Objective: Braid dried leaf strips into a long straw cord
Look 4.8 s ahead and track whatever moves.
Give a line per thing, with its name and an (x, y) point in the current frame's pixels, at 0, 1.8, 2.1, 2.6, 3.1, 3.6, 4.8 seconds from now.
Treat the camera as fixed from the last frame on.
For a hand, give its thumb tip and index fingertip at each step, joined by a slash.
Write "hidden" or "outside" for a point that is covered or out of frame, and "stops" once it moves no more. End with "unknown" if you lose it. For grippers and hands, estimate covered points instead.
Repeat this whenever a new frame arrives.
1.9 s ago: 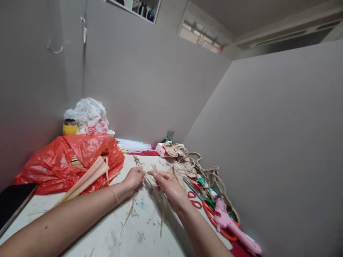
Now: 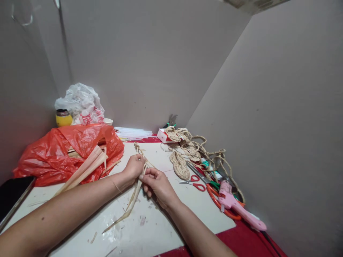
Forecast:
braided straw cord with loose ends: (145, 166) (140, 165) (143, 164) (149, 160) stops
left hand: (146, 159)/(145, 162) (145, 157)/(145, 163) (145, 158)/(143, 163) (149, 158)/(146, 160) (150, 156)/(149, 160) (152, 156)/(151, 159) (154, 160)/(151, 167)
right hand: (139, 175)/(145, 177) (143, 175)/(144, 177) (145, 168)/(146, 170) (155, 160)/(153, 160) (156, 159)/(158, 163) (156, 159)/(159, 163) (154, 160)/(152, 163)

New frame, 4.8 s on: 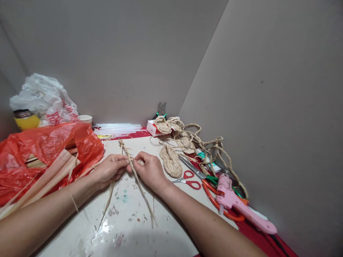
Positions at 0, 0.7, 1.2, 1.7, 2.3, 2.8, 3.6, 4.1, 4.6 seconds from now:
braided straw cord with loose ends: (130, 161) (129, 162) (126, 161) (119, 167) (119, 158) (121, 158) (122, 159) stops
left hand: (133, 161)/(130, 170) (131, 163)/(131, 168) (126, 164)/(126, 167) (125, 162)/(123, 164) (124, 160)/(120, 163) (125, 157)/(122, 164) (125, 156)/(124, 160) (126, 158)/(122, 165) (123, 164)/(126, 166)
right hand: (135, 160)/(134, 164) (132, 161)/(133, 167) (129, 163)/(129, 168) (119, 174)/(124, 170) (121, 155)/(122, 164) (122, 161)/(124, 166) (125, 164)/(123, 163) (121, 157)/(124, 166) (122, 160)/(126, 167)

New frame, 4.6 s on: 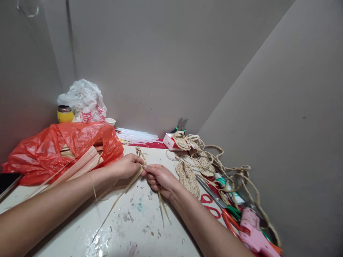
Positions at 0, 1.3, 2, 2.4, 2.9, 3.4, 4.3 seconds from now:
left hand: (143, 170)/(146, 173) (142, 170)/(140, 174) (146, 174)/(141, 179) (147, 172)/(138, 174) (150, 168)/(141, 170) (149, 175)/(144, 178) (140, 167)/(136, 175)
right hand: (143, 165)/(145, 173) (143, 172)/(144, 177) (150, 177)/(152, 184) (141, 180)/(141, 190) (153, 156)/(155, 166) (144, 169)/(152, 180) (144, 171)/(147, 175)

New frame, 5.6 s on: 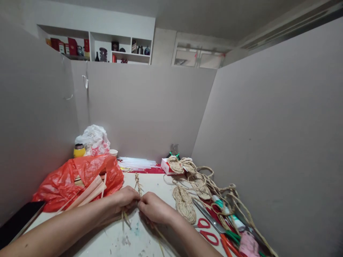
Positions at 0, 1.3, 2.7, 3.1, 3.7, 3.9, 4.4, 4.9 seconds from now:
braided straw cord with loose ends: (140, 196) (133, 203) hidden hidden (134, 203) (137, 200) stops
left hand: (142, 199)/(135, 201) (134, 210)/(134, 214) unknown
right hand: (141, 206)/(142, 215) (131, 207)/(136, 214) unknown

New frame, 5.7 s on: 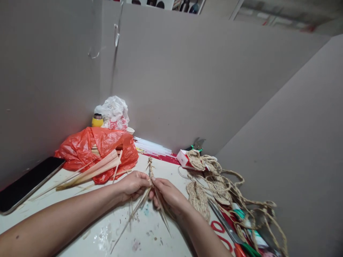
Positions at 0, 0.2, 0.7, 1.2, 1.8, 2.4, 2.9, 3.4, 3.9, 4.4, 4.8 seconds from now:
left hand: (154, 183)/(150, 184) (153, 186)/(152, 188) (148, 186)/(146, 193) (154, 226)/(151, 231) (151, 184)/(152, 193) (151, 186)/(147, 190) (153, 186)/(149, 189) (154, 184)/(148, 185) (153, 187)/(150, 189) (145, 185)/(142, 191) (126, 153)/(122, 156)
right hand: (152, 175)/(154, 190) (150, 179)/(154, 194) (149, 181)/(153, 192) (150, 184)/(151, 190) (153, 185)/(154, 193) (153, 189)/(157, 196) (148, 198)/(149, 210) (152, 175)/(155, 191) (151, 181)/(158, 193) (150, 183)/(152, 193) (150, 183)/(147, 192)

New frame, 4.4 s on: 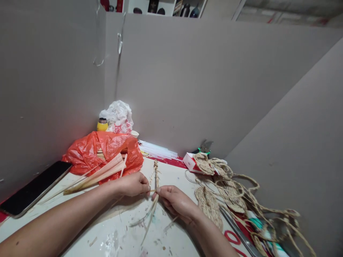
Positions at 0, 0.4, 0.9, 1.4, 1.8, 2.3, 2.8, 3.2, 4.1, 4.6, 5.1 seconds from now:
thin dried leaf strip: (122, 170) (121, 180) (119, 180) (121, 165) (128, 175) (139, 191) (136, 202) (138, 200) (135, 202) (135, 204) (134, 206)
left hand: (151, 191)/(148, 197) (131, 157)/(127, 160) (122, 164)/(122, 163) (124, 156)/(122, 158) (132, 175)/(130, 176) (137, 190)/(137, 192) (159, 193)/(154, 194) (160, 192)/(154, 186) (156, 190)/(155, 190) stops
right hand: (156, 189)/(158, 200) (156, 189)/(153, 199) (156, 190)/(154, 199) (157, 189)/(155, 199) (158, 189)/(157, 198) (162, 187)/(160, 196) (161, 188)/(163, 197) (161, 187)/(161, 197) (158, 188)/(167, 198) (155, 189)/(164, 200) (154, 191)/(159, 202)

